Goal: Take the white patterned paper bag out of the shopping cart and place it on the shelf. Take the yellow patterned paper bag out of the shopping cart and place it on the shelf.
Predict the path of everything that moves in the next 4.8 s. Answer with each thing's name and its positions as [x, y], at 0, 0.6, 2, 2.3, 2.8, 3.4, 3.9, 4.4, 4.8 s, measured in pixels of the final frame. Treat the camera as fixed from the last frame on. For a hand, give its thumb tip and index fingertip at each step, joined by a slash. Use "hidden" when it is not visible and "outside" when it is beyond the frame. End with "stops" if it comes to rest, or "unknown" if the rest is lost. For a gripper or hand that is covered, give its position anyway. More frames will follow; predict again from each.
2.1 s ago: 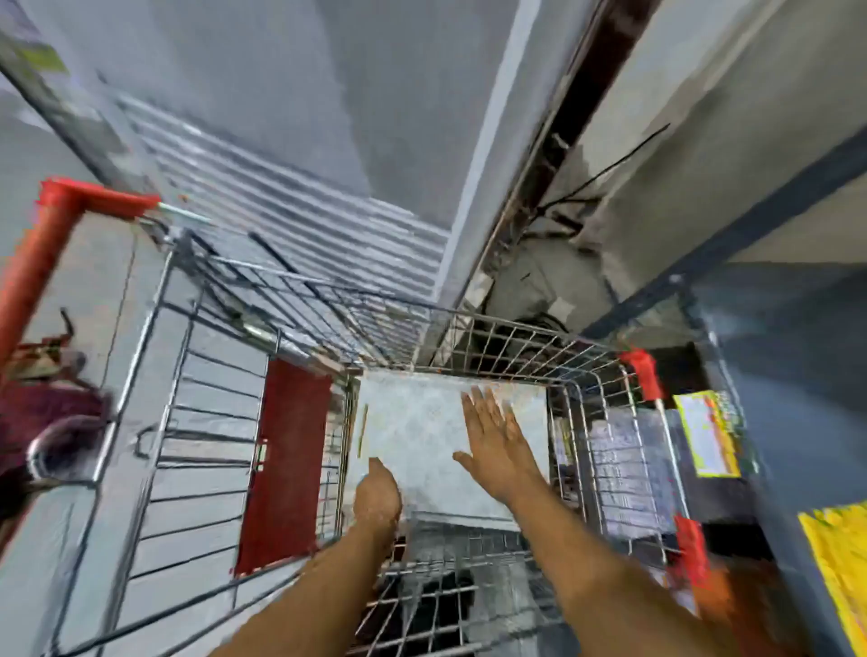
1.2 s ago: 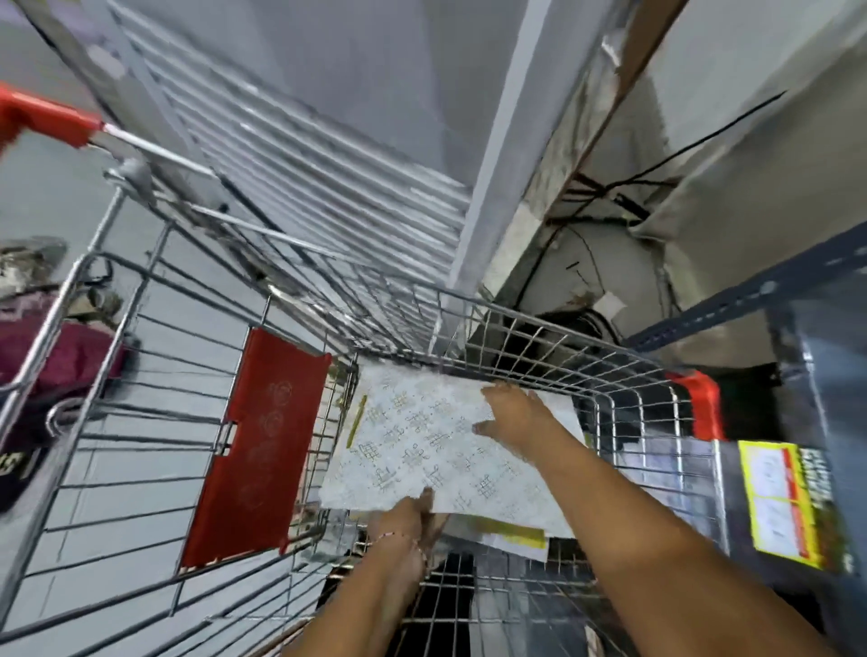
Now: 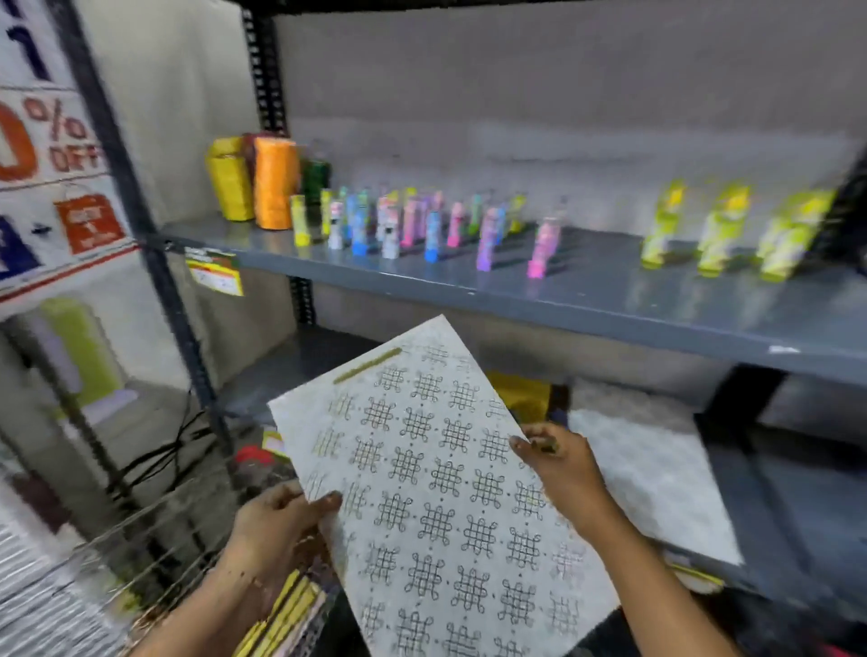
white paper bag with knot pattern: [447, 501] [637, 517] [649, 459] [653, 452] [601, 430] stops
small yellow floral patterned paper bag: hidden hidden hidden hidden [227, 619] [227, 619] outside [190, 641] [183, 524]
left hand: [339, 503]/[330, 503] [572, 582]/[549, 537] [592, 500]/[581, 484] [578, 471]/[563, 449] [251, 470]/[196, 450] outside outside [171, 654]/[172, 649] [114, 550]/[102, 550]
right hand: [511, 441]/[511, 435] [723, 512]/[717, 510] [716, 535]/[719, 521] [699, 494]/[722, 468] [362, 432]/[364, 381] [157, 626]/[136, 600] [208, 641]/[181, 611] [186, 595]/[173, 585] [209, 503]/[212, 484]

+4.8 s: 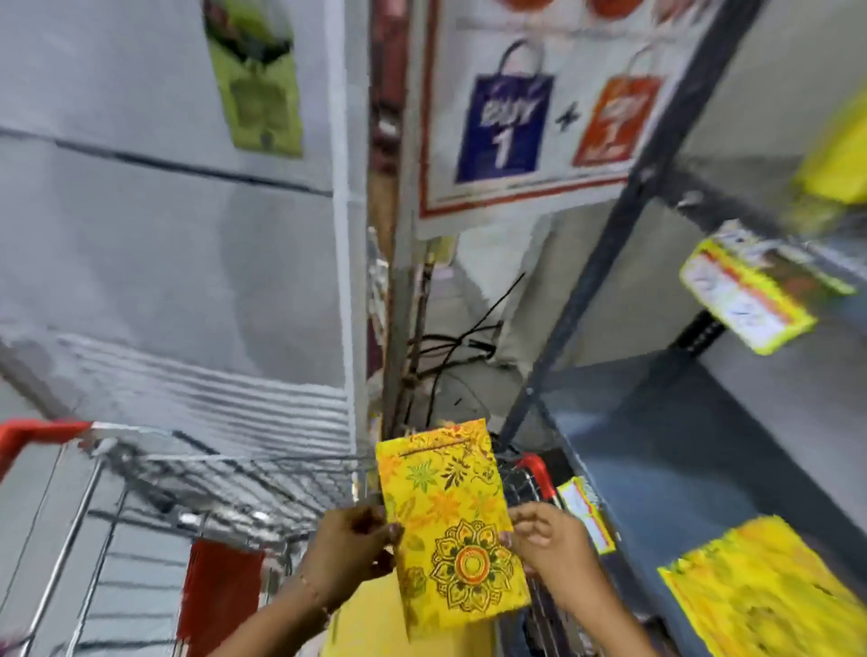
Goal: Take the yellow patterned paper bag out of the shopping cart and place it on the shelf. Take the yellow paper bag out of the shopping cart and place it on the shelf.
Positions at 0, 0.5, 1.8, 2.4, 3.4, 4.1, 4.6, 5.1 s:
small yellow floral patterned paper bag: [451, 526] [722, 584] [762, 607] [768, 608] [779, 614] stops
plain yellow paper bag: [386, 626] [386, 626] [386, 626] [386, 626] [386, 626] [393, 604] [398, 596] [445, 613]
left hand: [395, 534]/[389, 539] [698, 649]/[718, 633] [707, 576]/[702, 575] [689, 586]/[719, 581] [389, 594]/[394, 594] [372, 647]/outside [382, 640]/[390, 650] outside
right hand: [493, 555]/[508, 533] outside outside outside [534, 555]/[532, 532] [404, 609]/[408, 545] [408, 587]/[424, 535] [448, 521]/[462, 496]

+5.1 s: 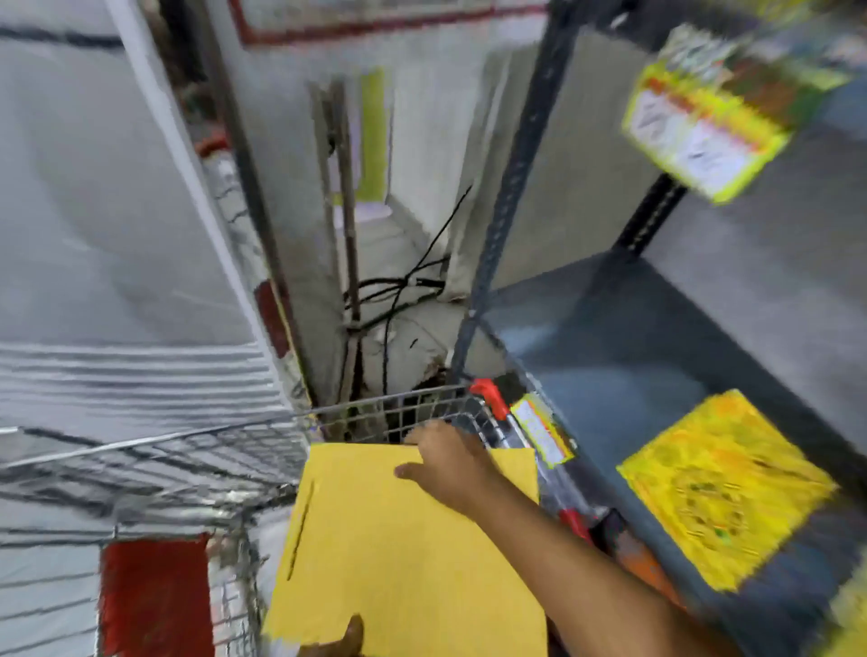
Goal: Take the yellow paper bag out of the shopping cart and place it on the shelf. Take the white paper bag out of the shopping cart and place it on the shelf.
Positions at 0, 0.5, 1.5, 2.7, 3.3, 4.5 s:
plain yellow paper bag: [406, 555] outside hidden outside outside hidden
white paper bag with fine dots: [271, 549] [271, 549] [271, 549] [271, 549] [271, 549] [330, 575]
right hand: [395, 464]/[409, 435] outside unknown

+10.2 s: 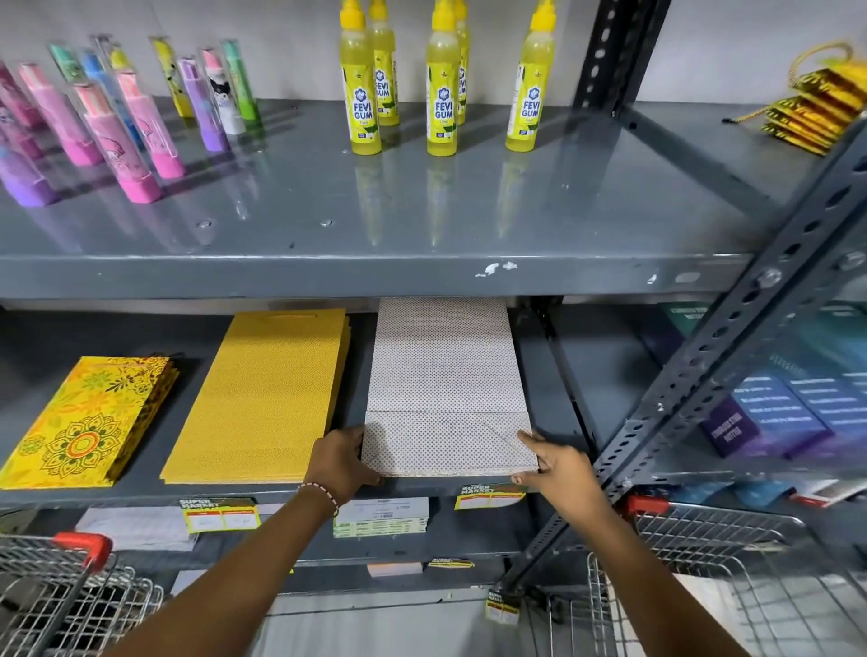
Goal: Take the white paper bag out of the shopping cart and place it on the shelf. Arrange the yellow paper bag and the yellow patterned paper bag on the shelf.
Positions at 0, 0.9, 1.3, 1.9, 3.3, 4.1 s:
small yellow floral patterned paper bag: [85, 419] [85, 419] [85, 419] [85, 419] [95, 420] [107, 418]
left hand: [386, 485]/[374, 442] [377, 483]/[369, 454] [334, 471]/[307, 400] [179, 492]/[181, 454] [24, 480]/[8, 433] outside/[1, 466]
right hand: [513, 482]/[520, 433] [514, 485]/[514, 435] [465, 463]/[475, 409] [303, 488]/[309, 446] [97, 499]/[114, 452] [95, 488]/[103, 464]

